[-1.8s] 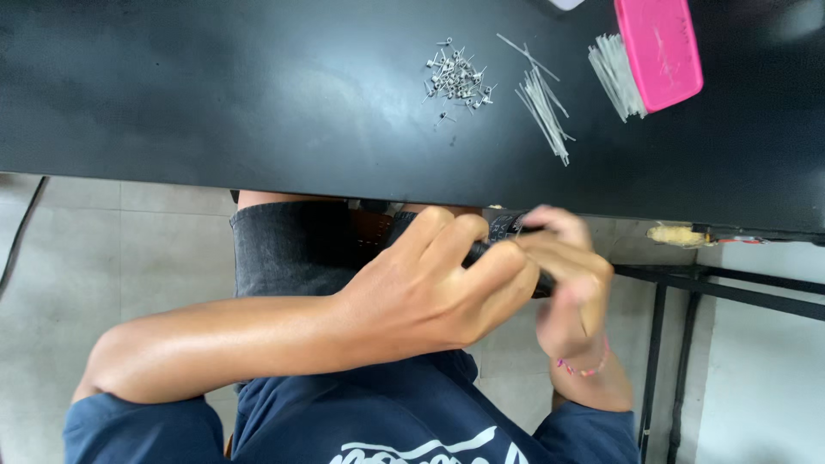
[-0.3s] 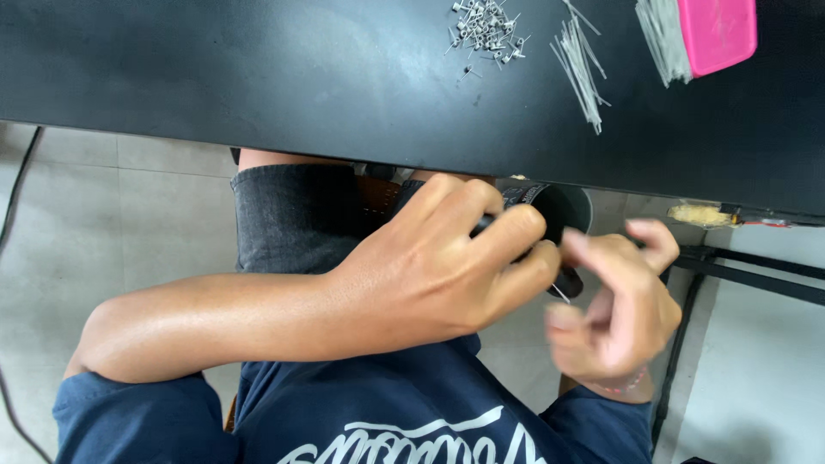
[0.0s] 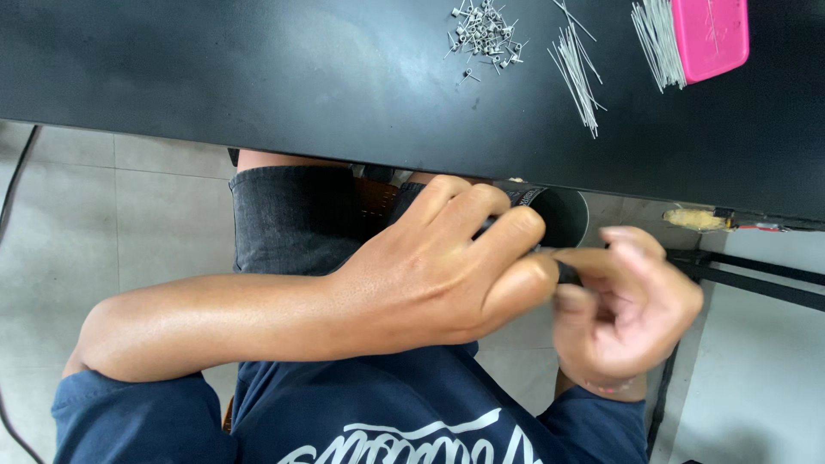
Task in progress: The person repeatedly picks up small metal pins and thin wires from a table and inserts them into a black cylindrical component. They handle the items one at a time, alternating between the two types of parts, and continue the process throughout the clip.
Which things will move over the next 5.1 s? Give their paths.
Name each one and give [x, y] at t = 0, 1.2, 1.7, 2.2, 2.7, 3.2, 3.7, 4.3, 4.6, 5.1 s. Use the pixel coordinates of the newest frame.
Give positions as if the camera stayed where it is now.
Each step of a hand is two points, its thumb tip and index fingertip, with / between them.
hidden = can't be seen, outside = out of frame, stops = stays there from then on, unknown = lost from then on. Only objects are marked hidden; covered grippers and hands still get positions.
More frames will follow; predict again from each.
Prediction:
black-handled tool with metal rod: [483, 228] [487, 236] [488, 236] [474, 218] [484, 237] hidden hidden [471, 85] [485, 84] [542, 163]
black cylindrical winding tool: [567, 275] [565, 292] [564, 283] [563, 275] [569, 293] hidden hidden hidden hidden hidden
left hand: [523, 241]/[515, 264] [523, 249]/[508, 284] [527, 238]/[533, 259] [521, 225]/[519, 243] [529, 239]/[525, 255] [559, 318]/[568, 258] [473, 92]/[474, 1] [493, 102]/[461, 77] [496, 109]/[476, 87] [546, 199]/[568, 157]
right hand: [573, 295]/[637, 253] [595, 289]/[615, 244] [579, 293]/[558, 218] [541, 288]/[577, 244] [556, 299]/[566, 237] [611, 302]/[551, 218] [580, 99]/[606, 79] [602, 80]/[602, 90] [620, 76]/[616, 88] [607, 251]/[577, 238]

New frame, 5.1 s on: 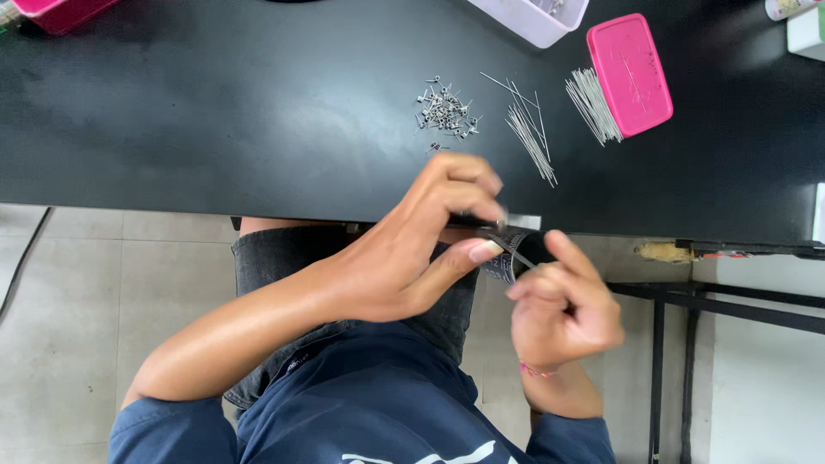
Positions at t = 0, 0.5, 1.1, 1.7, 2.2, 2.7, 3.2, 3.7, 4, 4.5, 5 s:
black-handled tool with metal rod: [480, 222] [486, 345] [491, 335] [494, 295] [480, 288] [466, 280] [451, 268] [453, 268] [460, 275] [441, 265] [456, 279]
black cylindrical winding tool: hidden [548, 349] [550, 327] [552, 307] [535, 313] [521, 305] [530, 316] [526, 312] [528, 322] [514, 317] [518, 320]
thin silver wire: [516, 254] [527, 353] [520, 355] [527, 255] [526, 249] hidden hidden hidden hidden hidden hidden
left hand: [485, 248]/[498, 216] [476, 323]/[480, 312] [485, 344]/[525, 354] [494, 308]/[509, 289] [489, 298]/[515, 289] [502, 283]/[476, 298] [482, 268]/[496, 281] [485, 274]/[474, 300] [487, 273]/[489, 290] [467, 266]/[470, 283] [488, 283]/[485, 304]
right hand: [554, 287]/[534, 279] [555, 361]/[546, 349] [543, 363]/[547, 353] [549, 321]/[588, 287] [505, 329]/[554, 302] [526, 261]/[517, 322] [520, 327]/[536, 299] [552, 294]/[546, 253] [529, 346]/[528, 274] [497, 318]/[519, 304] [542, 321]/[527, 280]

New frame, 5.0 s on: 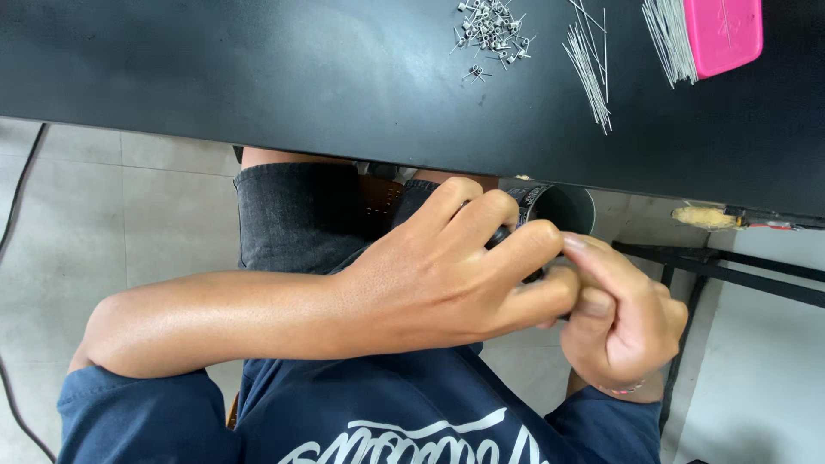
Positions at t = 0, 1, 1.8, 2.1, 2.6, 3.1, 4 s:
black-handled tool with metal rod: [499, 236] [489, 232] [479, 221] [483, 226] [490, 234] [486, 158] [480, 53]
left hand: [541, 244]/[533, 269] [513, 238]/[505, 283] [500, 220]/[510, 249] [525, 237]/[510, 270] [542, 237]/[559, 247] [554, 279]/[575, 253] [502, 80]/[472, 43]
right hand: [595, 291]/[576, 241] [599, 277]/[598, 227] [540, 302]/[576, 254] [579, 288]/[634, 232] [559, 303]/[580, 227] [594, 276]/[586, 223] [637, 71]/[634, 85]

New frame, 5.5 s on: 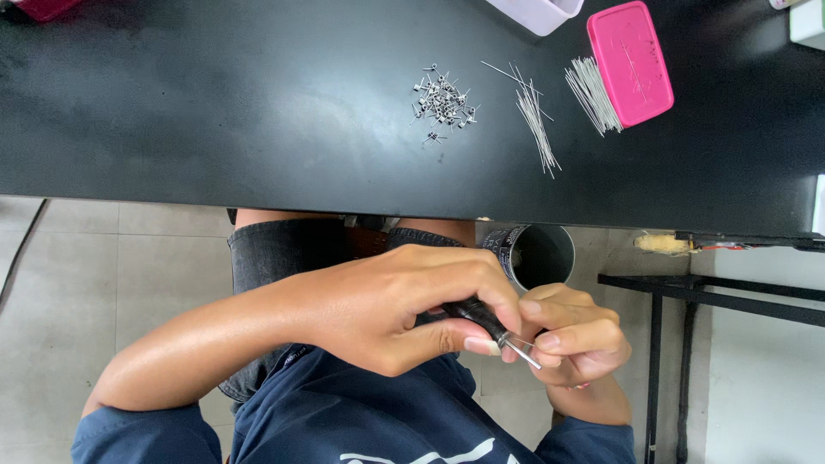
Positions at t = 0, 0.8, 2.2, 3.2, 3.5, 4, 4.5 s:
black-handled tool with metal rod: [480, 316] [491, 274] [447, 243] [459, 263] [453, 263] [457, 264] [456, 269]
black cylindrical winding tool: hidden [558, 290] [522, 284] [533, 310] [529, 313] [531, 314] hidden
thin silver wire: [522, 342] [533, 236] [472, 326] hidden hidden hidden hidden
left hand: [491, 343]/[513, 334] [495, 290]/[513, 270] [480, 245]/[476, 263] [489, 263]/[485, 281] [488, 265]/[488, 280] [506, 280]/[483, 297] [485, 265]/[482, 288]
right hand: [542, 357]/[546, 344] [541, 315]/[584, 284] [504, 289]/[524, 289] [513, 312]/[521, 270] [567, 359]/[528, 256] [554, 296]/[552, 252] [531, 322]/[506, 260]

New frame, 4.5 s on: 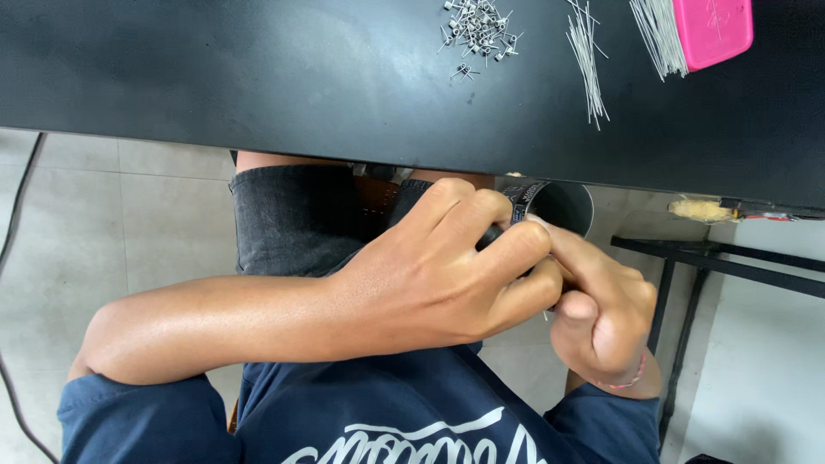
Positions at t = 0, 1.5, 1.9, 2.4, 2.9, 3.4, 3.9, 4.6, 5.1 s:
black-handled tool with metal rod: [490, 237] [471, 214] [481, 221] [499, 247] [499, 229] [517, 163] [537, 89] [538, 319] [527, 290]
black cylindrical winding tool: hidden [561, 280] [560, 284] [560, 275] [613, 257] [613, 107] [603, 216] [582, 318] [576, 311]
thin silver wire: hidden hidden hidden hidden hidden hidden [545, 168] [569, 322] [562, 318]
left hand: [528, 235]/[520, 262] [496, 217]/[506, 246] [535, 236]/[512, 258] [552, 268]/[585, 270] [509, 263]/[525, 186] [478, 81]/outside [538, 136]/[529, 138] [532, 296]/[532, 288] [538, 323]/[568, 320]
right hand: [574, 304]/[543, 226] [539, 297]/[573, 252] [596, 269]/[578, 214] [588, 264]/[541, 202] [603, 254]/[591, 227] [602, 78]/[602, 89] [568, 182]/[570, 192] [604, 332]/[606, 321] [568, 325]/[589, 318]

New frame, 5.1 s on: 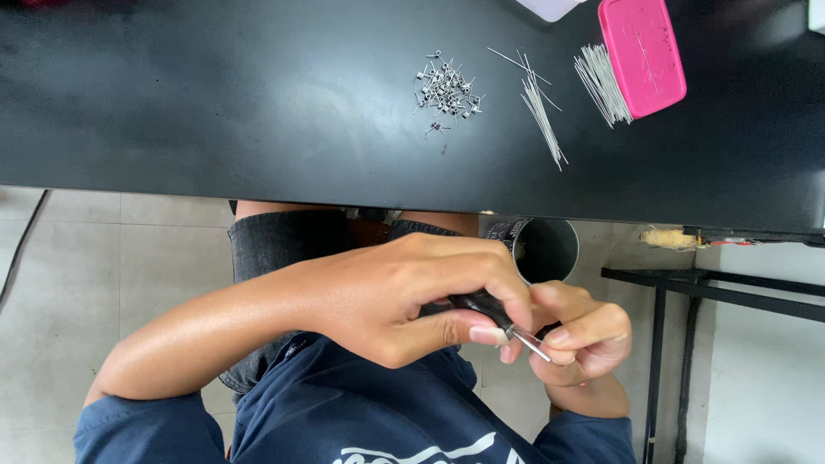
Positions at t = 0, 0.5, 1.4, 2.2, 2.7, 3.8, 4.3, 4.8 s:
black-handled tool with metal rod: [487, 307] [503, 270] [482, 275] [448, 243] [452, 249] [451, 256] [453, 259] [444, 247]
black cylindrical winding tool: [548, 331] [568, 274] [541, 294] [527, 291] stops
thin silver wire: [528, 335] [540, 224] [531, 227] hidden hidden hidden hidden hidden
left hand: [497, 333]/[523, 331] [500, 277]/[526, 263] [494, 277]/[517, 266] [484, 246]/[494, 253] [484, 255]/[472, 284] [498, 268]/[474, 291] [493, 256]/[503, 268] [478, 253]/[491, 258]
right hand: [542, 345]/[559, 337] [588, 284]/[608, 240] [518, 310]/[554, 275] [514, 304]/[540, 281] [552, 280]/[551, 225] [557, 287]/[560, 250] [534, 315]/[525, 245] [505, 305]/[528, 274]

